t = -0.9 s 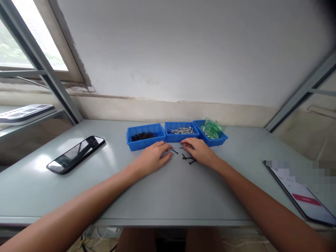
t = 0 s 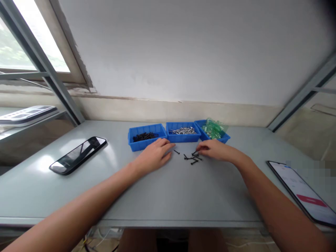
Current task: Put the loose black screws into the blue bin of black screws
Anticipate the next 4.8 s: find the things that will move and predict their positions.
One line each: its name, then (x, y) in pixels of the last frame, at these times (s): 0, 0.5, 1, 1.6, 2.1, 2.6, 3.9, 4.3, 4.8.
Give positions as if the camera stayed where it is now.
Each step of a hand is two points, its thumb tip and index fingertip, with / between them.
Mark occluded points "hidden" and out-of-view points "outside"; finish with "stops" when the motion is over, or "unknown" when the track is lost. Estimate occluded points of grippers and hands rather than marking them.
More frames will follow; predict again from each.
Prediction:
black screw: (195, 153) (190, 150) (186, 146) (187, 146) (184, 148) (175, 153) hidden hidden hidden
left hand: (170, 152)/(175, 146) (171, 155)/(170, 156) (152, 127)/(153, 127) (169, 152)/(171, 152) (171, 152)/(173, 148) (174, 157)/(175, 155) (174, 158)/(175, 159) (153, 132)/(150, 123) (169, 154)/(172, 153)
right hand: (199, 151)/(196, 153) (190, 161)/(187, 158) (198, 151)/(196, 153) (191, 147)/(191, 150) (187, 148)/(186, 150) (181, 153)/(179, 155) (182, 154)/(180, 154) (192, 155)/(191, 155) (189, 155)/(187, 158)

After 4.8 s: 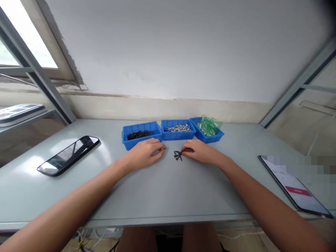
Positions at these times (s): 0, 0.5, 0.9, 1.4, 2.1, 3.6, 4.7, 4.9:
black screw: (179, 153) (170, 150) hidden hidden hidden hidden hidden hidden
black screw: hidden hidden (176, 152) (178, 145) hidden hidden hidden hidden
left hand: (163, 151)/(166, 151) (168, 155)/(170, 153) (149, 131)/(149, 131) (165, 149)/(169, 144) (145, 129)/(146, 127) (170, 156)/(172, 151) (169, 158)/(171, 156) (168, 154)/(170, 150)
right hand: (183, 152)/(181, 154) (176, 154)/(174, 156) (182, 150)/(178, 149) (183, 148)/(180, 149) (181, 154)/(179, 155) (185, 155)/(185, 157) (181, 153)/(180, 156) (185, 150)/(183, 152)

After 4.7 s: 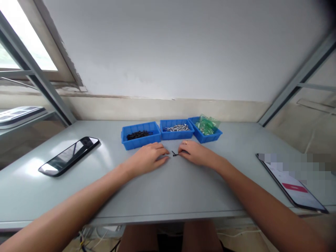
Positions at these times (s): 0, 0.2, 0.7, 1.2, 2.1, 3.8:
black screw: (173, 153) (173, 153) (173, 153) (173, 153) (170, 146) hidden
left hand: (169, 158)/(170, 156) (168, 154)/(170, 150) (166, 153)/(168, 155) (148, 131)/(149, 130) (170, 152)/(169, 152) (134, 119)/(135, 125)
right hand: (181, 153)/(180, 156) (184, 150)/(183, 152) (178, 150)/(177, 152) (185, 161)/(183, 154) (171, 148)/(171, 150) (185, 144)/(180, 142)

